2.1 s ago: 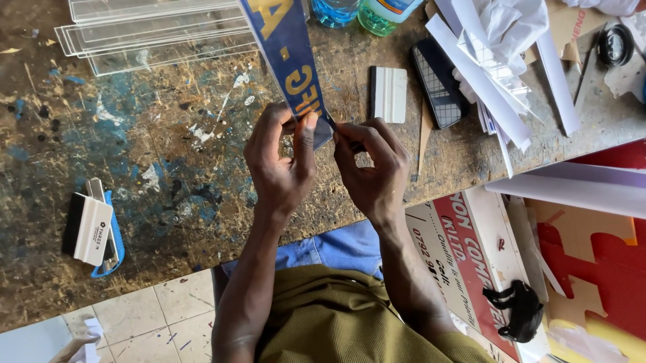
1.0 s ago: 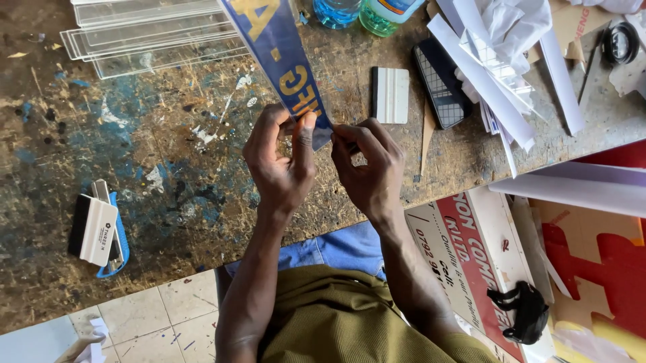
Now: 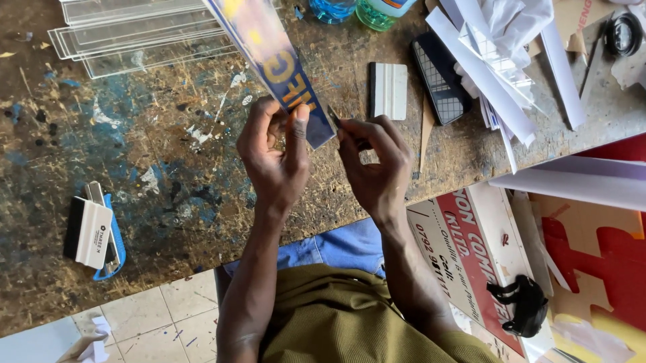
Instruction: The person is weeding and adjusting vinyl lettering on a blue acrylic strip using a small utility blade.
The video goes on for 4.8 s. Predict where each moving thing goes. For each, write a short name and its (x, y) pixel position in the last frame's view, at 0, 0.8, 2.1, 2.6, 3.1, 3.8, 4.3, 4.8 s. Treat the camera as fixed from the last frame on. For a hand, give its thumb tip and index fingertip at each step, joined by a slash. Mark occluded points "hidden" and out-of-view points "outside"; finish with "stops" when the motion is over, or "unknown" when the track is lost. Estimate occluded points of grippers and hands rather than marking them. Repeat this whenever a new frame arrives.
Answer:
blue acrylic strip with gold lettering: (258, 38) (222, 39) (253, 19) (250, 20) (249, 15) (228, 13) (203, 5) (180, 17)
small loose metal blade: (333, 117) (359, 122) (336, 122) (335, 122) (339, 129) (332, 126) (366, 111) (342, 121)
left hand: (299, 113)/(294, 104) (341, 124)/(283, 83) (316, 127)/(276, 80) (317, 126)/(275, 79) (321, 127)/(281, 82) (315, 123)/(274, 79) (303, 122)/(253, 70) (291, 125)/(233, 72)
right hand: (343, 131)/(338, 123) (361, 137)/(366, 126) (344, 132)/(340, 129) (341, 131)/(337, 128) (344, 130)/(340, 127) (336, 128)/(333, 124) (370, 117)/(365, 112) (352, 123)/(348, 122)

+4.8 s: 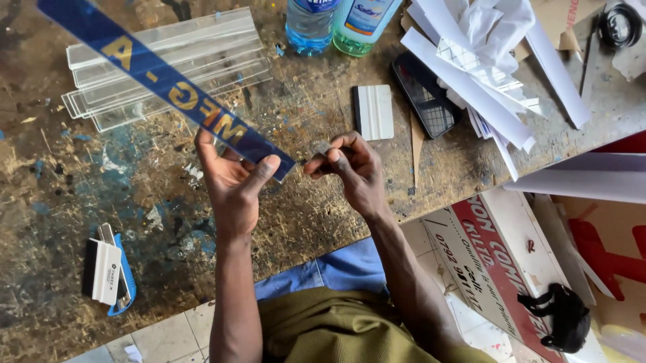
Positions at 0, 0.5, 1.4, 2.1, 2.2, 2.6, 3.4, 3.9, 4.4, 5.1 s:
blue acrylic strip with gold lettering: (161, 78) (160, 95) (231, 94) (220, 114) (221, 117) (214, 137) (215, 142) (190, 188) (177, 212) (85, 268)
small loose metal blade: (323, 149) (356, 136) (328, 132) (331, 144) (332, 145) (334, 151) (328, 160) (276, 151) (279, 126) (285, 89)
left hand: (273, 159)/(215, 117) (264, 168)/(210, 129) (314, 175)/(279, 144) (290, 150)/(252, 134) (293, 153)/(252, 136) (245, 139)/(222, 136) (218, 144)/(233, 143) (169, 175)/(182, 184) (155, 198)/(171, 199) (62, 250)/(85, 256)
right hand: (333, 151)/(330, 150) (362, 140)/(358, 140) (336, 149)/(333, 143) (335, 157)/(336, 153) (336, 158)/(336, 155) (336, 163)/(337, 160) (336, 170)/(330, 167) (270, 157)/(270, 147) (215, 176)/(215, 168) (193, 207)/(174, 198)

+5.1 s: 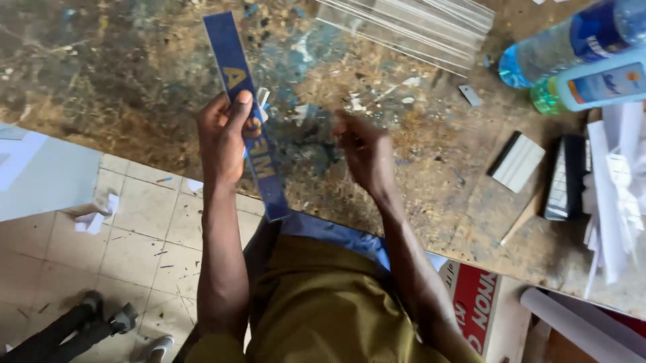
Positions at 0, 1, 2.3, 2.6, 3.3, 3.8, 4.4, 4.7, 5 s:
blue acrylic strip with gold lettering: (246, 119) (233, 137) (436, 127) (434, 128) (428, 133) (389, 118) (395, 115) (403, 116) (410, 109)
blue utility knife: (256, 116) (288, 100) (461, 152) (459, 159) (444, 164) (469, 155) (496, 149) (496, 153) (489, 157)
left hand: (246, 93)/(251, 109) (225, 116)/(233, 125) (446, 109)/(443, 128) (444, 111)/(441, 130) (438, 113)/(436, 131) (394, 99)/(394, 116) (403, 95)/(403, 112) (413, 96)/(412, 115) (418, 88)/(416, 109)
right hand: (346, 132)/(339, 114) (296, 119)/(295, 75) (461, 167)/(448, 148) (460, 166)/(445, 159) (450, 164)/(434, 157) (471, 155)/(455, 146) (443, 144)/(433, 144) (437, 148)/(446, 155) (440, 149)/(439, 157)

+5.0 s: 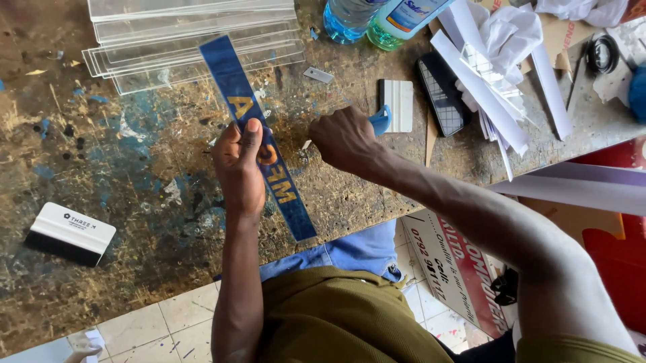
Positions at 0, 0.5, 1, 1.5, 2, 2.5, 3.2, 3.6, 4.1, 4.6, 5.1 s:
blue acrylic strip with gold lettering: (258, 139) (244, 151) (246, 158) (219, 165) (253, 158) (261, 155) (303, 156) (321, 158) (319, 151) (325, 167) (337, 171)
blue utility knife: (369, 123) (350, 132) (336, 145) (346, 87) (313, 104) (321, 119) (341, 161) (344, 159) (356, 157) (348, 154) (362, 160)
tiny snapped-off blade tip: (307, 144) (307, 144) (298, 141) (330, 38) hidden hidden hidden hidden hidden hidden hidden
left hand: (250, 118)/(266, 133) (236, 132)/(249, 143) (236, 137)/(251, 147) (203, 144)/(217, 158) (244, 132)/(256, 142) (252, 124)/(263, 141) (299, 128)/(308, 144) (319, 129)/(326, 148) (309, 123)/(327, 150) (318, 132)/(332, 167) (333, 137)/(344, 170)
right hand: (327, 136)/(330, 144) (332, 140)/(324, 128) (315, 154)/(310, 143) (325, 68)/(332, 42) (297, 94)/(306, 54) (328, 100)/(302, 106) (345, 164)/(338, 144) (347, 166)/(342, 151) (345, 159)/(347, 123) (359, 149)/(347, 125) (378, 150)/(360, 132)

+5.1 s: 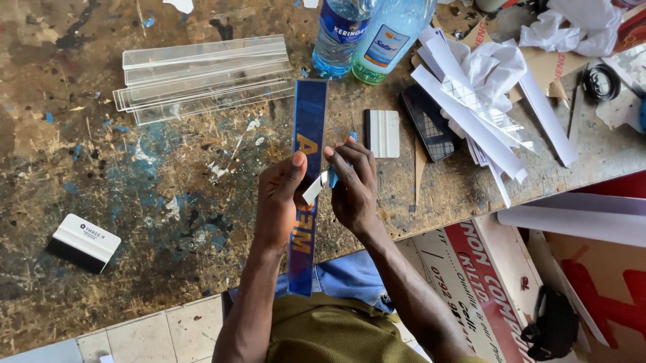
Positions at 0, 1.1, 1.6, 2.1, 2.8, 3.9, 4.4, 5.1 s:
blue acrylic strip with gold lettering: (306, 185) (338, 197) (332, 196) (325, 185) (308, 185) (314, 196) (316, 202) (328, 204)
blue utility knife: (331, 175) (363, 154) (360, 154) (367, 162) (364, 176) (327, 162) (333, 163) (346, 165)
left hand: (301, 153)/(314, 185) (340, 172)/(344, 202) (333, 169)/(342, 198) (321, 161)/(333, 190) (298, 135)/(308, 164) (293, 144)/(314, 176) (296, 156)/(322, 188) (316, 160)/(335, 189)
right hand: (349, 168)/(326, 149) (367, 152)/(361, 129) (356, 152)/(358, 127) (337, 164)/(345, 144) (341, 174)/(336, 142) (306, 174)/(309, 149) (307, 163)/(306, 135) (321, 150)/(316, 119)

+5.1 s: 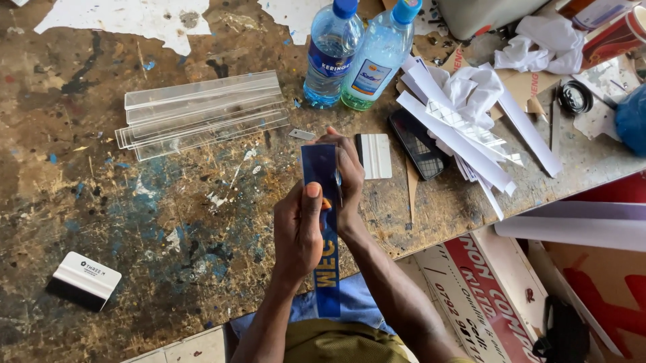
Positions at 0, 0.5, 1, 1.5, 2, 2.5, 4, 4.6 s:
blue acrylic strip with gold lettering: (324, 228) (338, 231) (334, 225) (323, 239) (309, 235) (311, 243) (324, 246) (310, 236)
blue utility knife: (339, 189) (338, 189) (337, 190) (335, 191) (313, 169) (315, 172) (334, 167) (320, 148)
left hand: (310, 186)/(330, 213) (333, 192)/(345, 219) (322, 193)/(339, 196) (313, 186)/(316, 187) (282, 155)/(303, 172) (289, 162)/(309, 184) (315, 168)/(330, 184) (295, 160)/(311, 181)
right hand: (315, 176)/(309, 147) (331, 179)/(322, 144) (329, 185)/(319, 147) (311, 182)/(305, 158) (295, 156)/(292, 143) (295, 157)/(292, 145) (309, 148)/(307, 137) (303, 158)/(303, 122)

